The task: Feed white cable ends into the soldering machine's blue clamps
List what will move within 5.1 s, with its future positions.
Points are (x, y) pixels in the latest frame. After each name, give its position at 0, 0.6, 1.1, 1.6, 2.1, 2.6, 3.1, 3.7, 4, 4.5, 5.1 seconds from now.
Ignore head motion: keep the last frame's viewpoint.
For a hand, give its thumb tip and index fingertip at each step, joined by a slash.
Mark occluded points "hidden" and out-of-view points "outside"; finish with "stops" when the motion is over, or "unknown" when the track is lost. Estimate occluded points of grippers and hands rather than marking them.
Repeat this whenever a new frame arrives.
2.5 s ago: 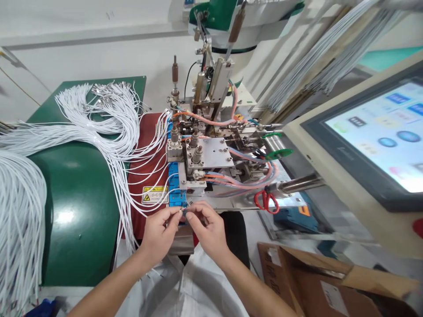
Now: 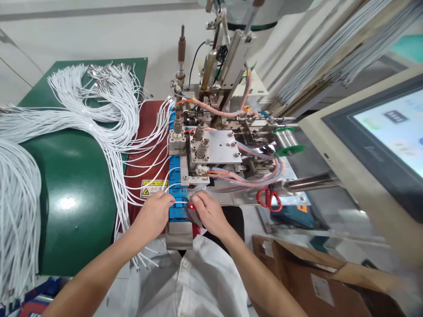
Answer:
white cable: (177, 203) (177, 202) (165, 187) stops
white cable: hidden hidden (128, 232) (197, 229) (196, 219) (192, 216) (191, 218) (192, 217) (191, 217) (188, 214) (177, 204)
left hand: (169, 201)/(176, 205) (169, 205)/(175, 202) (141, 254)/(145, 258) (185, 228)/(193, 218) (191, 216)/(196, 217) (187, 214)/(191, 216) (187, 215)/(192, 220) (187, 217)/(191, 218) (186, 218)/(189, 204) (181, 215)/(184, 204) (169, 202)/(174, 204)
right hand: (193, 197)/(191, 205) (196, 193)/(195, 204) (213, 198)/(206, 210) (205, 219)/(201, 223) (203, 216)/(198, 214) (197, 212)/(192, 214) (197, 214)/(192, 215) (197, 212)/(193, 217) (196, 212)/(193, 214) (196, 208)/(195, 214) (193, 201)/(192, 207)

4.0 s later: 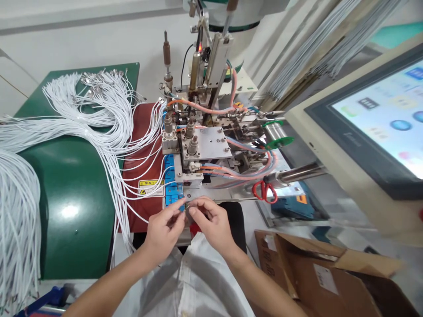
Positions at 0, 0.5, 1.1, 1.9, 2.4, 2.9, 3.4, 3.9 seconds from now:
white cable: (182, 210) (181, 208) (172, 200) (161, 187) stops
white cable: hidden hidden hidden hidden (161, 262) (187, 225) (184, 211) (183, 213)
left hand: (182, 214)/(184, 200) (178, 212)/(180, 202) (165, 200)/(171, 202) (163, 210)/(169, 201) (154, 248)/(152, 264) (177, 229)/(184, 227) (184, 215)/(192, 207) (185, 214)/(190, 217)
right hand: (191, 208)/(188, 209) (192, 204)/(191, 210) (189, 198)/(188, 204) (205, 189)/(200, 199) (209, 195)/(205, 208) (215, 216)/(198, 215) (206, 206)/(197, 206) (193, 210)/(189, 213)

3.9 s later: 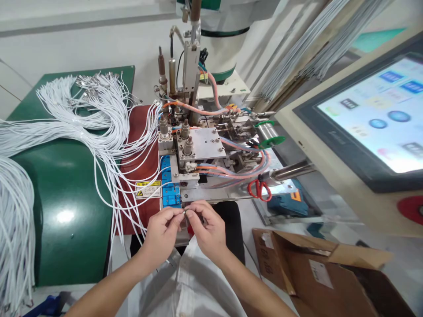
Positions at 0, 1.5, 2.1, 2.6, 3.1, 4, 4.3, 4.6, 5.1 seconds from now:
white cable: (180, 213) (180, 211) (172, 201) (171, 200) (171, 201) (159, 187) stops
left hand: (182, 214)/(187, 217) (180, 216)/(184, 202) (163, 201)/(169, 202) (162, 201)/(169, 202) (161, 205)/(167, 205) (178, 219)/(182, 216) (183, 214)/(189, 211) (183, 211)/(188, 212) (183, 216)/(188, 219)
right hand: (190, 210)/(186, 213) (188, 207)/(187, 212) (187, 199)/(185, 204) (185, 195)/(185, 205) (186, 192)/(190, 205) (205, 208)/(194, 209) (191, 207)/(188, 209) (192, 207)/(189, 210) (190, 211)/(189, 216)

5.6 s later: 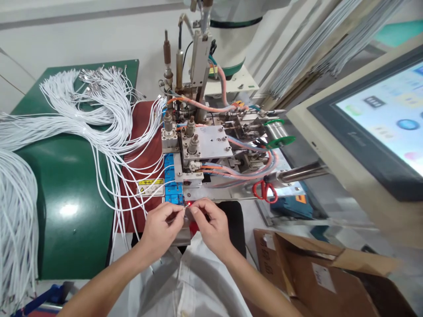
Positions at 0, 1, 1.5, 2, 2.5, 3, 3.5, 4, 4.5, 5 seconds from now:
white cable: (184, 208) (175, 202) (173, 200) (173, 200) (161, 186) stops
white cable: hidden hidden hidden hidden hidden (174, 226) (186, 208) (183, 209) stops
left hand: (181, 212)/(186, 213) (167, 204)/(175, 203) (165, 199)/(171, 201) (163, 203)/(172, 203) (161, 214)/(167, 209) (168, 227)/(169, 226) (185, 215)/(192, 210) (183, 212)/(187, 211) (178, 215)/(182, 217) (180, 212)/(182, 200)
right hand: (193, 208)/(190, 215) (190, 199)/(188, 204) (188, 199)/(187, 203) (187, 192)/(188, 204) (207, 188)/(201, 198) (209, 203)/(198, 210) (199, 207)/(193, 208) (191, 207)/(188, 209) (189, 208)/(187, 216) (189, 206)/(187, 208)

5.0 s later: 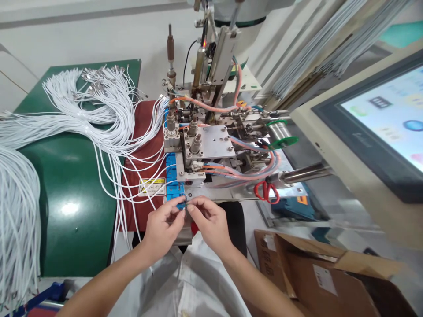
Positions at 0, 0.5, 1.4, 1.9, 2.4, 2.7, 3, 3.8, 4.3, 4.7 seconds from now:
white cable: (182, 209) (181, 207) (176, 200) (176, 200) (164, 186) stops
white cable: hidden hidden hidden hidden hidden (177, 224) (190, 214) (187, 207) (184, 208) (183, 206)
left hand: (182, 211)/(184, 200) (178, 211)/(179, 197) (169, 199)/(174, 202) (167, 203)/(173, 203) (144, 250)/(145, 250) (167, 226)/(169, 222) (186, 219)/(194, 199) (184, 211)/(190, 206) (183, 210)/(187, 212) (182, 210)/(186, 210)
right hand: (191, 206)/(189, 208) (192, 202)/(191, 207) (190, 196)/(189, 199) (191, 194)/(190, 199) (217, 191)/(214, 198) (210, 210)/(200, 209) (197, 212)/(194, 211) (195, 207)/(192, 209) (192, 206)/(190, 212) (192, 206)/(189, 213)

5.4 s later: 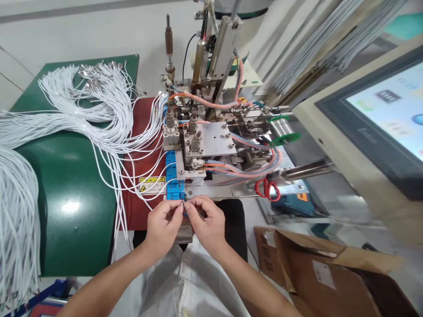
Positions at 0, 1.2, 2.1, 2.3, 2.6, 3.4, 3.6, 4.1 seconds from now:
left hand: (181, 207)/(184, 206) (169, 198)/(175, 200) (170, 198)/(177, 197) (177, 202)/(184, 192) (177, 203)/(183, 199) (178, 206)/(180, 205) (179, 205)/(181, 204) (179, 208)/(183, 201)

